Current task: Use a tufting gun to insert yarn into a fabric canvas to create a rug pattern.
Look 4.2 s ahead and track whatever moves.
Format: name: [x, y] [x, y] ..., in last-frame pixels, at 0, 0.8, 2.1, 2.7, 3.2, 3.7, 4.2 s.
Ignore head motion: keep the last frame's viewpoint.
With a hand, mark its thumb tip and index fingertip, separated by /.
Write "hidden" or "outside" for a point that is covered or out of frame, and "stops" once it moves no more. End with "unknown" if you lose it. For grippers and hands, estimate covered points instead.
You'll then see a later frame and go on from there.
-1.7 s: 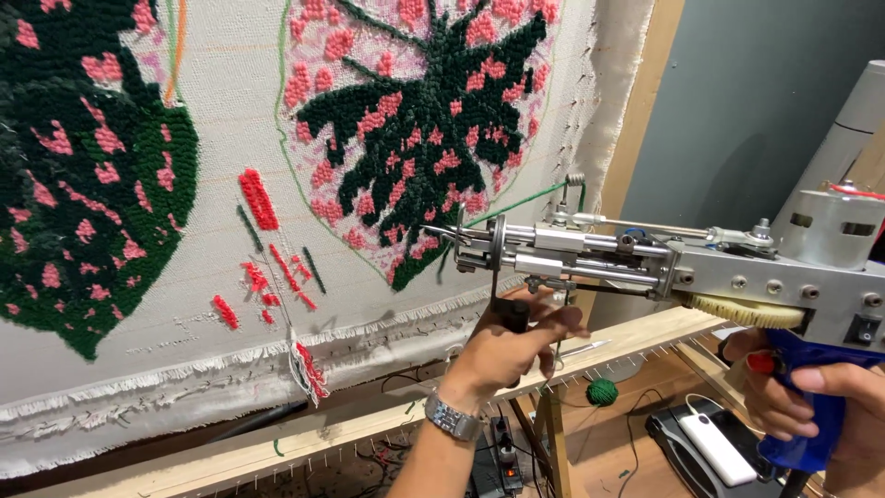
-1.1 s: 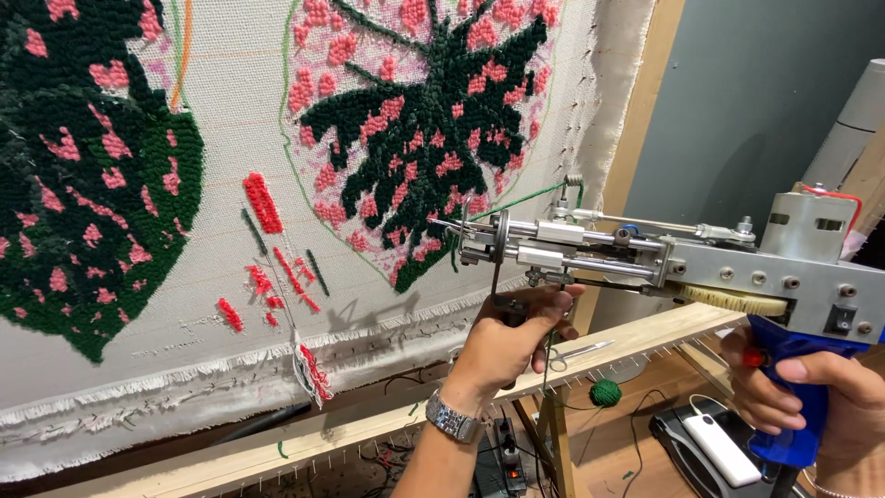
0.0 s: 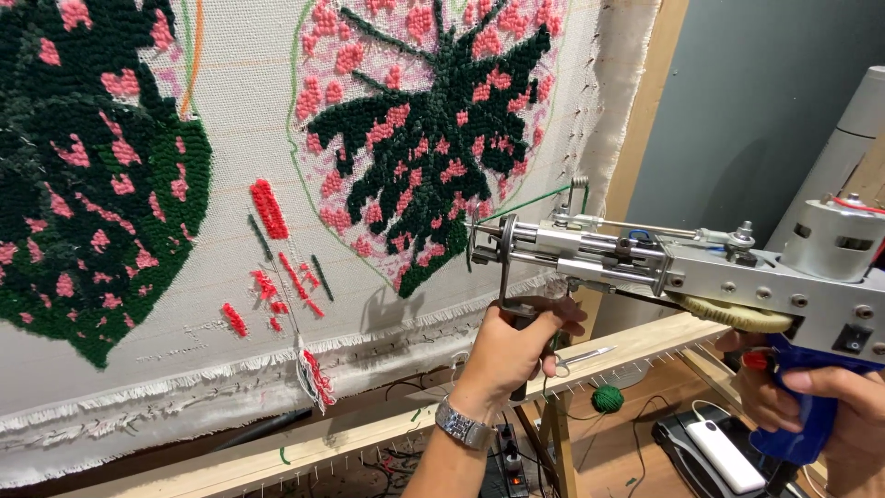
silver tufting gun with blue handle: [708, 279] [708, 294] [686, 269] [664, 269] [640, 272] [622, 294] [625, 290]
left hand: [563, 309]/[578, 312] [556, 351]/[557, 350] [554, 295]/[558, 306] [544, 288]/[534, 290] [515, 276]/[516, 283] [508, 274]/[514, 281] [510, 268]/[508, 260]
right hand: [799, 378]/[737, 350] [802, 387]/[750, 358] [772, 379]/[731, 353] [743, 371]/[717, 349] [685, 376]/[680, 348] [658, 400]/[654, 381] [670, 397]/[660, 377]

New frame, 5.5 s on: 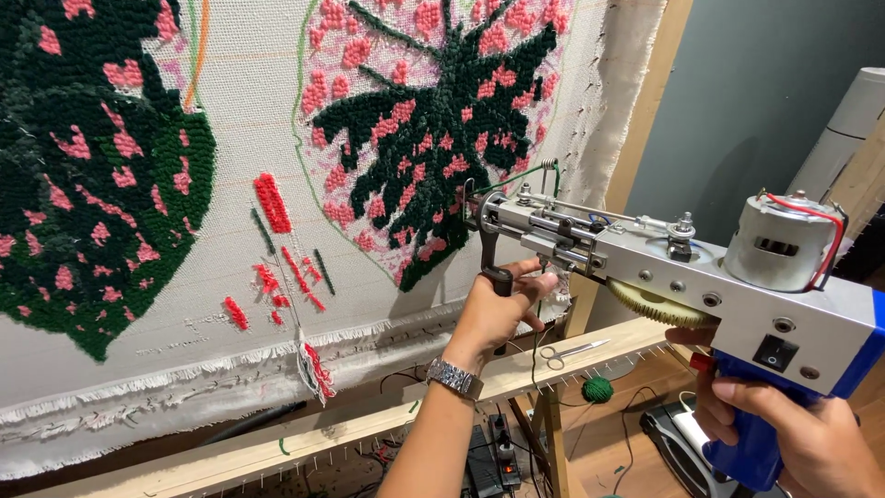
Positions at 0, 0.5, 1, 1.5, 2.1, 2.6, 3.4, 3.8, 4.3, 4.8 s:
silver tufting gun with blue handle: [660, 274] [637, 269] [610, 262] [676, 277] [721, 285] [730, 270] [723, 272] [723, 270] [666, 256] [651, 250]
left hand: [551, 280]/[541, 264] [544, 272]/[530, 259] [532, 263]/[520, 250] [564, 286]/[560, 263] [591, 291]/[591, 283] [584, 293]/[592, 286] [582, 292]/[583, 283] [577, 295]/[584, 293] [558, 295]/[543, 302] [562, 276]/[547, 290]
right hand: [719, 382]/[711, 365] [691, 377]/[683, 348] [662, 366]/[651, 347] [749, 392]/[736, 367] [804, 403]/[759, 364] [823, 388]/[758, 366] [813, 385]/[745, 361] [813, 387]/[745, 357] [749, 370]/[725, 355] [722, 361]/[698, 339]

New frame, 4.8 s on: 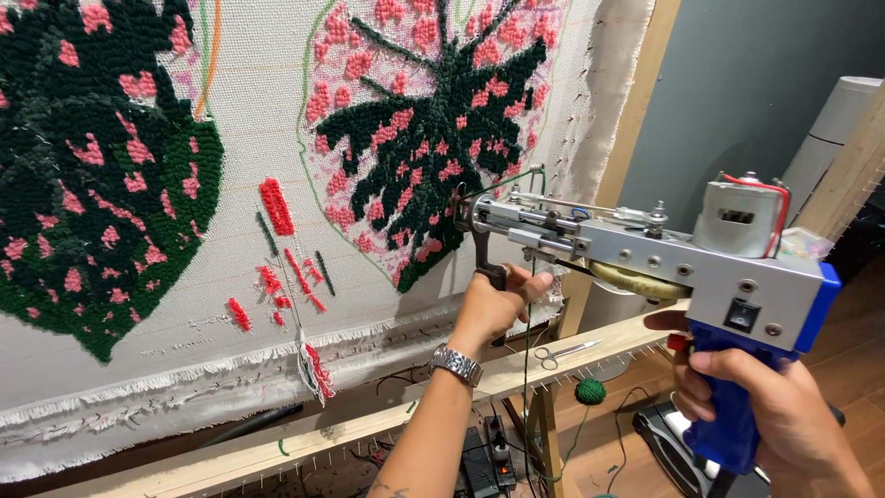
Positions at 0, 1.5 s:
silver tufting gun with blue handle: [632, 252] [597, 267]
left hand: [549, 278]/[534, 292] [533, 271]/[526, 272]
right hand: [698, 356]/[678, 337] [653, 379]/[645, 361]

